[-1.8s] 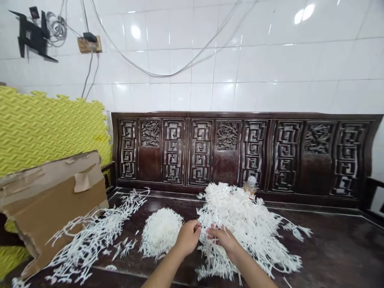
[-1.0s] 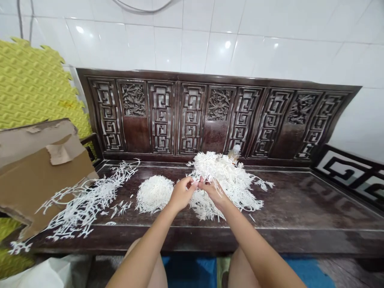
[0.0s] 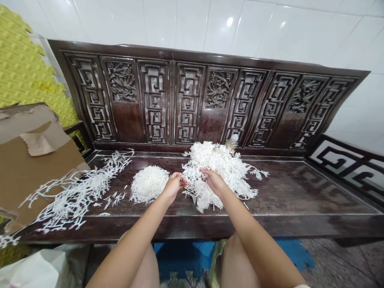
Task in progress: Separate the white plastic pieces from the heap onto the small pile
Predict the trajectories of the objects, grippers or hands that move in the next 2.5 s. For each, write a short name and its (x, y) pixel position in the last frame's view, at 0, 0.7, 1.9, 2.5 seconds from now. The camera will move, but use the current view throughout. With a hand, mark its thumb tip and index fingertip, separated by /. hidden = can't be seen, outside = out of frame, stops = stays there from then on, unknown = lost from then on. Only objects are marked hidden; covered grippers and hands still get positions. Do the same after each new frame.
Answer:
white plastic sprig: (195, 184) (191, 196) (192, 196) (191, 181)
left hand: (181, 174)/(182, 177) (183, 179)/(184, 178) (187, 178)/(185, 184) (188, 177)/(187, 182)
right hand: (200, 170)/(203, 169) (190, 177)/(194, 177) (187, 181)/(188, 179) (194, 174)/(191, 176)

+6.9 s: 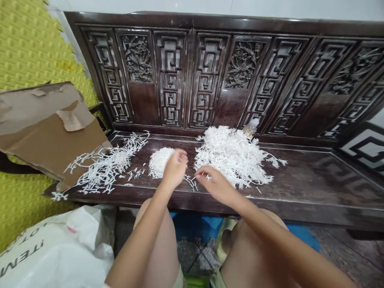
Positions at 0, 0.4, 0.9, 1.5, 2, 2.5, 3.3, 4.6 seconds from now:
white plastic sprig: (191, 181) (183, 177) (189, 173) (230, 162) hidden hidden hidden hidden
white plastic leafy branch: hidden hidden hidden (214, 188) (207, 168) (213, 171) (208, 179) (216, 187)
left hand: (186, 164)/(185, 164) (174, 168)/(175, 165) (185, 171)/(187, 170) (210, 168)/(212, 174) (200, 156)/(205, 161) (210, 166)/(212, 170) (204, 166)/(207, 168) (214, 174)/(215, 169)
right hand: (195, 180)/(193, 178) (184, 184)/(185, 177) (191, 174)/(190, 176) (232, 149)/(229, 149) (215, 157)/(211, 160) (219, 158)/(217, 152) (208, 177)/(205, 165) (216, 165)/(216, 166)

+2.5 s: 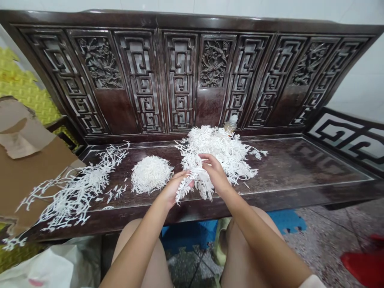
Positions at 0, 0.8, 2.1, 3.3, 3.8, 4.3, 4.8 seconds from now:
white plastic leafy branch: (197, 178) (192, 190) (202, 194) (197, 192) (198, 195) (198, 191) (195, 187)
left hand: (193, 173)/(195, 177) (187, 174)/(190, 176) (198, 181)/(199, 175) (186, 171)/(186, 172) (186, 171)/(187, 169) (180, 168)/(181, 167) (184, 167)/(187, 169)
right hand: (201, 163)/(199, 157) (190, 189)/(186, 174) (200, 170)/(200, 170) (190, 171)/(190, 173) (190, 173)/(187, 175) (189, 171)/(187, 173) (190, 174)/(187, 170)

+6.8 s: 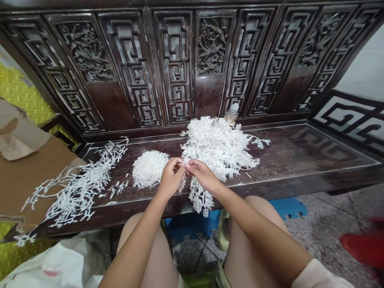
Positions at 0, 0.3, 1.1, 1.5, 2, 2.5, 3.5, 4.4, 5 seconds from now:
white plastic leafy branch: (199, 191) (192, 187) (202, 183) (204, 188) (204, 189) (204, 192) (205, 178) stops
left hand: (184, 165)/(185, 165) (185, 165)/(184, 171) (178, 163)/(177, 168) (167, 163)/(167, 159) (188, 162)/(187, 170) (188, 167)/(185, 172) (172, 162)/(172, 168) (161, 158)/(160, 162) (156, 157)/(158, 159)
right hand: (187, 164)/(188, 169) (188, 168)/(190, 171) (205, 158)/(205, 162) (193, 164)/(193, 170) (191, 166)/(192, 171) (191, 168)/(192, 173) (209, 151)/(208, 157) (203, 155)/(202, 161) (202, 156)/(202, 163)

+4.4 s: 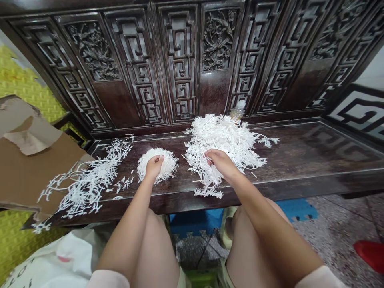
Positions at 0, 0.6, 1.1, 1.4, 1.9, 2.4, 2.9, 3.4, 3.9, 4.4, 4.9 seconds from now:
white plastic leafy branch: (208, 178) (208, 178) (208, 179) (207, 179) (203, 180) (207, 183) (209, 184) (210, 180) (209, 187) (209, 185) (206, 183)
left hand: (165, 156)/(164, 159) (160, 154)/(162, 157) (158, 155)/(157, 156) (165, 153)/(167, 152) (192, 161)/(194, 158) (193, 163)/(193, 168) (194, 164)/(194, 171) (171, 154)/(171, 157) (194, 163)/(194, 171) (193, 164)/(190, 173) (183, 162)/(187, 164)
right hand: (207, 153)/(205, 159) (206, 154)/(205, 161) (205, 155)/(203, 161) (204, 155)/(203, 159) (195, 161)/(195, 164) (196, 163)/(196, 168) (194, 167)/(192, 173) (203, 157)/(203, 163) (195, 164)/(194, 170) (200, 165)/(200, 171) (196, 163)/(194, 166)

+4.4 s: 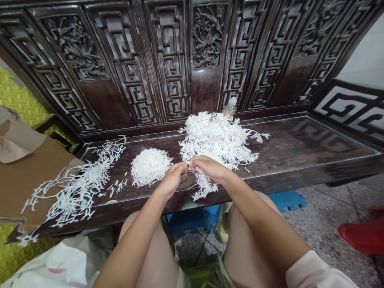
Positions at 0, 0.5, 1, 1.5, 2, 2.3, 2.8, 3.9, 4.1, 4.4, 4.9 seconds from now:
white plastic leafy branch: (203, 183) (200, 181) (201, 179) (202, 181) (202, 182) (201, 181) (207, 170) (201, 182) (201, 183) (205, 185) (203, 180)
left hand: (187, 163)/(184, 173) (176, 162)/(180, 164) (184, 159)/(189, 162) (190, 162)/(191, 168) (190, 163)/(189, 170) (189, 166)/(186, 171) (171, 161)/(168, 168) (189, 164)/(189, 166) unknown
right hand: (193, 164)/(193, 170) (189, 162)/(187, 165) (190, 161)/(187, 162) (189, 162)/(188, 163) (189, 164)/(187, 165) (190, 162)/(189, 163) (210, 146)/(208, 147) (190, 165)/(188, 159) (191, 165)/(191, 162) (189, 169)/(191, 169) (198, 162)/(198, 164)

